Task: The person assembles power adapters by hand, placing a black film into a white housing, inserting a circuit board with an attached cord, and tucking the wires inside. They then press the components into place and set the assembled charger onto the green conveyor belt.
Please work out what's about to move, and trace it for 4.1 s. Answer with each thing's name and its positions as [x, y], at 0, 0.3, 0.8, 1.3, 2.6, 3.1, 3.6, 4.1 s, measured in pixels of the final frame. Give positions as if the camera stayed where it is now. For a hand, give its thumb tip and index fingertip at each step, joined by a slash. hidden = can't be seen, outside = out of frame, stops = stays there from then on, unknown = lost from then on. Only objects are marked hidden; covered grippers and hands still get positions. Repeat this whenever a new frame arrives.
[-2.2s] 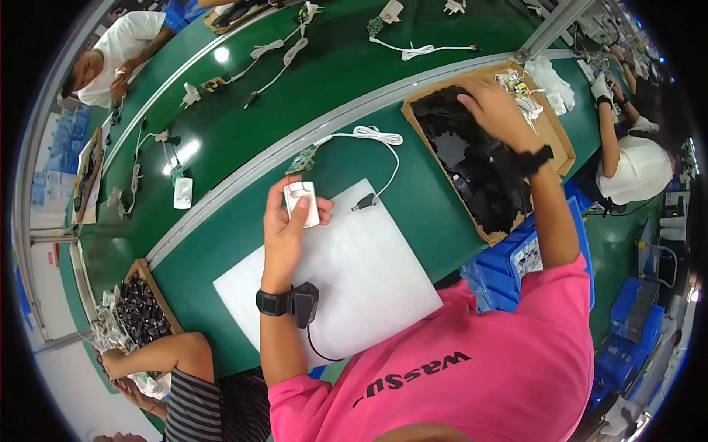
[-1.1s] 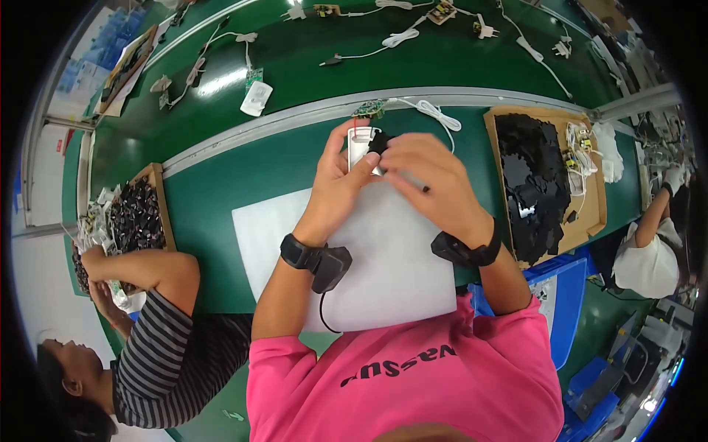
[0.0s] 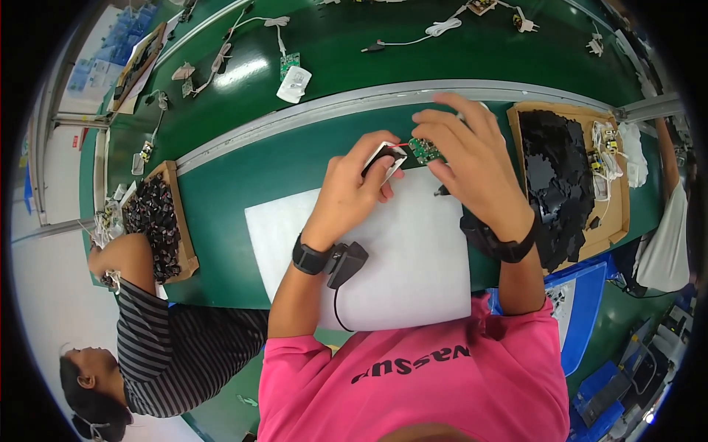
white power adapter with circuit board and cord: [393, 158] [361, 152] [375, 173] [389, 154] [381, 158] [387, 165] [383, 167] [373, 154]
black insulating film piece: [382, 160] [354, 143] [373, 149] hidden hidden hidden hidden hidden
left hand: [391, 163]/[400, 146] [355, 141]/[359, 125] [365, 153]/[368, 125] [364, 145]/[382, 123] [380, 166]/[384, 143] [391, 176]/[394, 155] [379, 164]/[390, 150] [388, 165]/[380, 137]
right hand: [442, 157]/[417, 128] [407, 191]/[385, 163] [402, 187]/[384, 165] [412, 170]/[392, 146] [414, 165]/[417, 126] [413, 167]/[412, 134] [412, 166]/[401, 151] [409, 167]/[405, 134]

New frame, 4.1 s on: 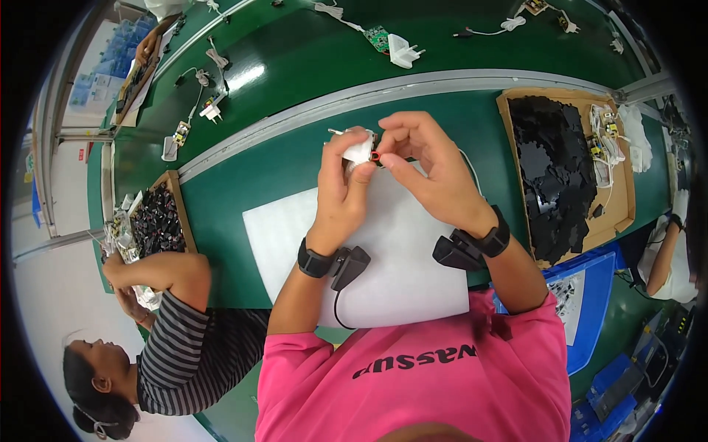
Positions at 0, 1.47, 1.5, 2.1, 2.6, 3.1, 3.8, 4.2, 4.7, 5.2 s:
white power adapter with circuit board and cord: [361, 150] [377, 149] [378, 148] [371, 161] [343, 155] [403, 105] [316, 17] [316, 17] [316, 17] [362, 4]
white power adapter with circuit board and cord: [398, 49] [398, 49] [398, 49] [398, 49] [398, 49] [398, 49] [461, 35] outside [358, 183] [281, 248]
left hand: [370, 160]/[360, 133] [373, 146]/[373, 126] [374, 146]/[373, 125] [369, 158]/[367, 138] [342, 148]/[343, 132] [344, 148]/[345, 127] [351, 157]/[355, 140] [343, 160]/[349, 143] [341, 181]/[349, 145] [239, 265]/[284, 262]
right hand: [390, 161]/[383, 128] [389, 155]/[377, 130] [390, 153]/[378, 130] [385, 160]/[375, 140] [368, 167]/[363, 144] [425, 97]/[387, 81] [459, 42]/[455, 22] outside [356, 207]/[321, 146] [403, 92]/[387, 73]

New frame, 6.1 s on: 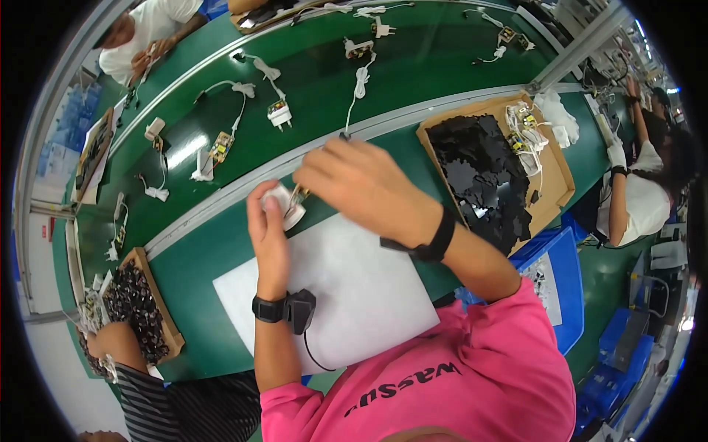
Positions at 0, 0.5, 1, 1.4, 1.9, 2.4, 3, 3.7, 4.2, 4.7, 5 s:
white power adapter with circuit board and cord: [285, 207] [272, 207] [304, 191] [305, 202] [289, 215] [280, 222] [211, 240] [210, 234] [228, 248] [231, 259] [225, 263]
left hand: [277, 198]/[270, 184] [258, 201]/[243, 190] [286, 202]/[276, 196] [303, 219]/[297, 200] [296, 218]/[292, 205] [289, 218]/[293, 215] [182, 257]/[201, 240] [188, 234]/[202, 226] [228, 246]/[235, 244] [237, 247]/[243, 248] [227, 260]/[233, 256]
right hand: [324, 188]/[306, 171] [319, 223]/[303, 183] [333, 192]/[317, 172] [323, 205]/[304, 198] [316, 207]/[299, 199] [309, 216]/[292, 205] [294, 207]/[293, 195] [319, 208]/[304, 177] [288, 218]/[274, 198] [262, 238]/[235, 220] [301, 226]/[281, 207]

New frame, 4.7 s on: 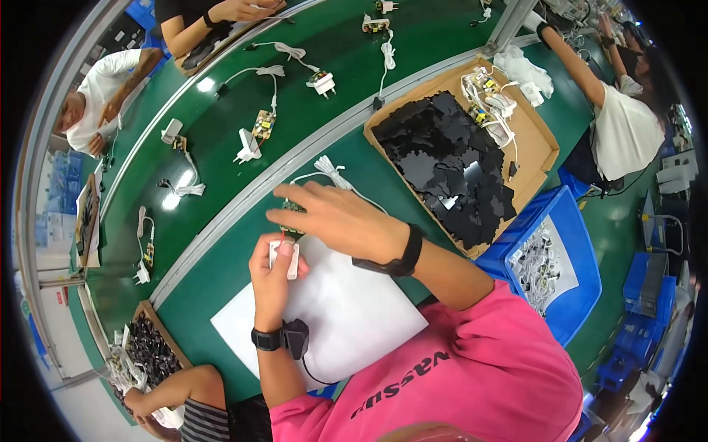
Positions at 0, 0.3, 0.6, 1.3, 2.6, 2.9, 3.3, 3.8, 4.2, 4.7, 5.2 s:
white power adapter with circuit board and cord: [284, 252] [278, 258] [244, 273] [247, 257] [253, 261] [252, 265] [249, 269] [245, 274] [240, 277] [234, 282] [228, 279]
black insulating film piece: hidden hidden hidden hidden hidden [376, 117] [376, 117] [389, 111] [377, 104] [225, 347] [218, 290]
left hand: [285, 240]/[290, 240] [278, 255]/[282, 250] [233, 279]/[249, 272] [241, 251]/[248, 246] [259, 259]/[264, 254] [255, 262]/[260, 257] [253, 265]/[259, 260] [249, 270]/[254, 265] [241, 272]/[246, 267] [236, 282]/[239, 275] [235, 279]/[231, 262]
right hand: [311, 226]/[281, 214] [352, 204]/[330, 190] [413, 124]/[414, 115] [403, 132]/[400, 125] [405, 130]/[393, 119] [401, 99]/[385, 84] [394, 139]/[391, 126] [396, 116]/[405, 101] [388, 107]/[382, 83] [265, 327]/[247, 321] [233, 266]/[228, 257]

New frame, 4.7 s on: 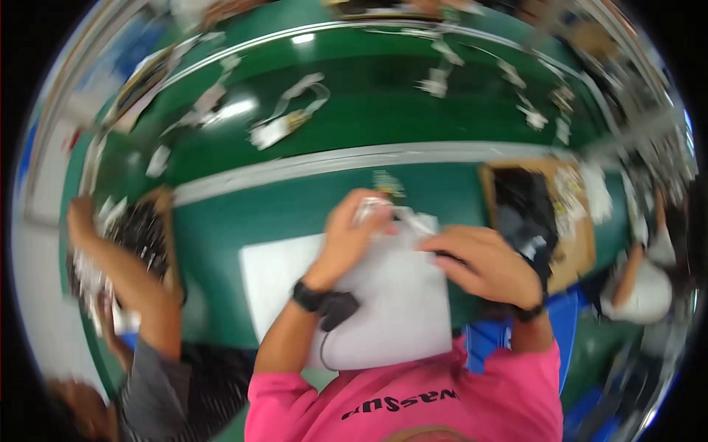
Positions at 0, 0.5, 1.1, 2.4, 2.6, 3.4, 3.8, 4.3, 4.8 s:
white power adapter with circuit board and cord: [376, 208] [370, 202] [370, 207] [373, 214] [372, 209] [369, 218] [375, 219] [364, 208] [342, 210]
black insulating film piece: [445, 255] [401, 201] [395, 197] [378, 214] [376, 217] [367, 220] [369, 220] [351, 208] [334, 197]
left hand: [384, 209]/[385, 205] [384, 206]/[379, 188] [375, 204]/[375, 191] [365, 203]/[380, 196] [368, 205]/[382, 195] [373, 221]/[380, 211] [372, 223]/[380, 214] [355, 211]/[358, 197] [336, 194]/[335, 179]
right hand: [437, 262]/[422, 247] [400, 191]/[399, 181] [406, 197]/[403, 183] [393, 214]/[386, 202] [390, 212]/[381, 202] [399, 222]/[381, 201] [402, 220]/[389, 199] [399, 220]/[389, 197] [367, 252]/[353, 240]

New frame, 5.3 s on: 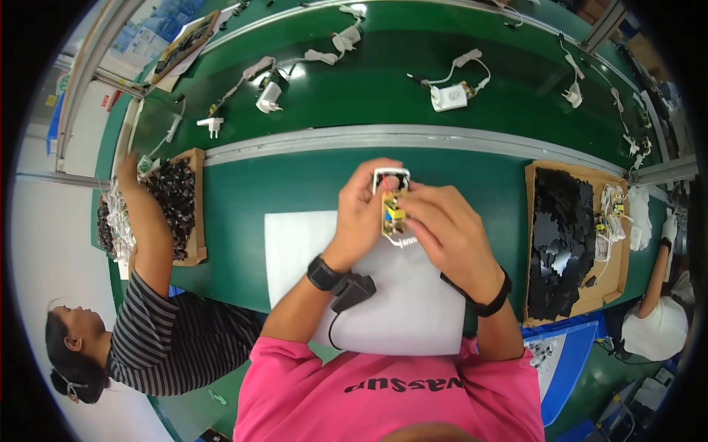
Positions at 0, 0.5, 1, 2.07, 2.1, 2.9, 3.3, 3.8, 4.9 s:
white power adapter with circuit board and cord: [393, 202] [414, 191] [393, 178] [394, 199] [390, 198] [391, 201] [382, 190] [390, 194] [400, 195]
left hand: [393, 180]/[398, 163] [395, 176]/[415, 161] [371, 177]/[392, 160] [384, 188]/[404, 175] [380, 192]/[400, 178] [384, 195]/[398, 183] [370, 178]/[386, 169] [404, 211]/[407, 191] [396, 193]/[400, 170]
right hand: [418, 222]/[408, 205] [430, 208]/[418, 190] [406, 210]/[396, 190] [434, 195]/[432, 170] [432, 195]/[432, 168] [416, 203]/[415, 186] [411, 202]/[401, 189] [411, 205]/[416, 176] [404, 205]/[403, 170]

